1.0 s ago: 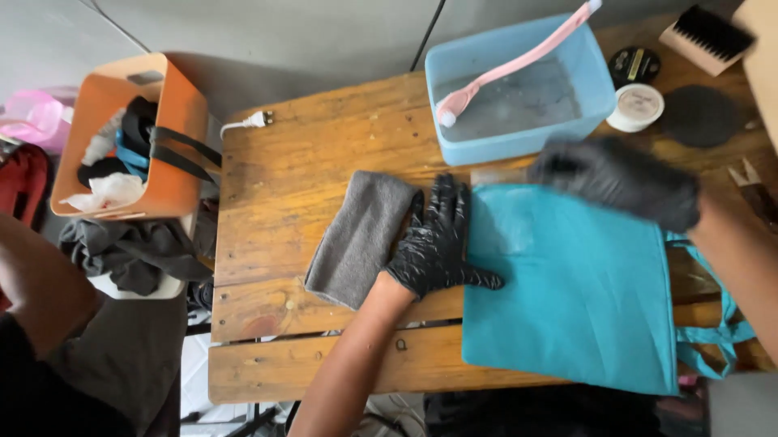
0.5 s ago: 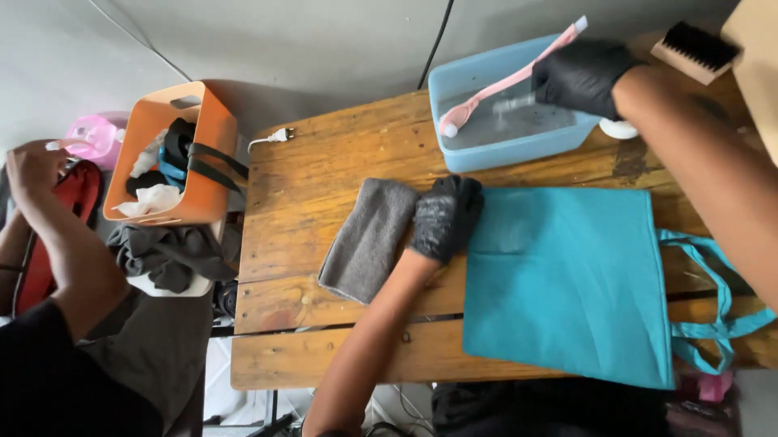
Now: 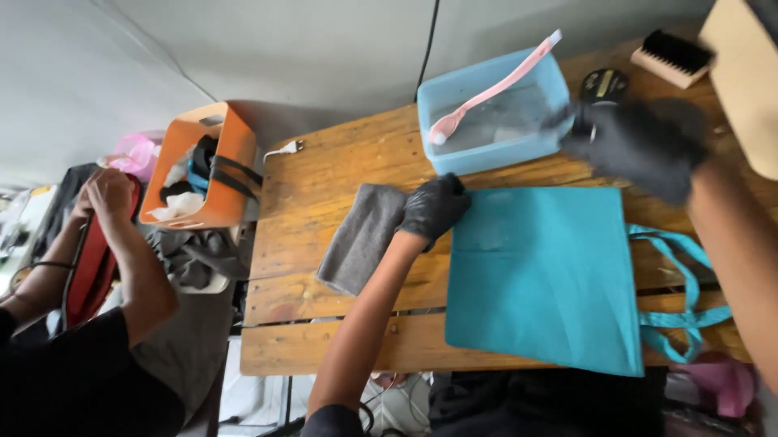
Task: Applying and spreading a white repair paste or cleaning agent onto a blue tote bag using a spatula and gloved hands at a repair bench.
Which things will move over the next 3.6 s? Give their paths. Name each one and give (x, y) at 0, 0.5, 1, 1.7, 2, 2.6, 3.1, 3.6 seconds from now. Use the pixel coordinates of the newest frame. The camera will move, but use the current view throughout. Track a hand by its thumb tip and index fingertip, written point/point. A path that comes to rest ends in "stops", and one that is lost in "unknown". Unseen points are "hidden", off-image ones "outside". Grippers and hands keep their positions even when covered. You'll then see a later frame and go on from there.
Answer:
small clear toothbrush with white bristles: (539, 125) (517, 217) (519, 215) (499, 231) (498, 198) (489, 246) (480, 247) (500, 259)
left hand: (465, 197)/(460, 193) (458, 198)/(458, 192) (465, 194)/(461, 191) (463, 198)/(461, 188) (463, 202)/(463, 192) (458, 260)/(451, 189) (467, 280)/(445, 194) (463, 287)/(444, 196)
right hand: (564, 144)/(549, 132) (546, 216)/(528, 213) (535, 217)/(523, 203) (511, 230)/(497, 217) (515, 206)/(510, 196) (513, 243)/(500, 236) (496, 247)/(498, 239) (517, 255)/(527, 259)

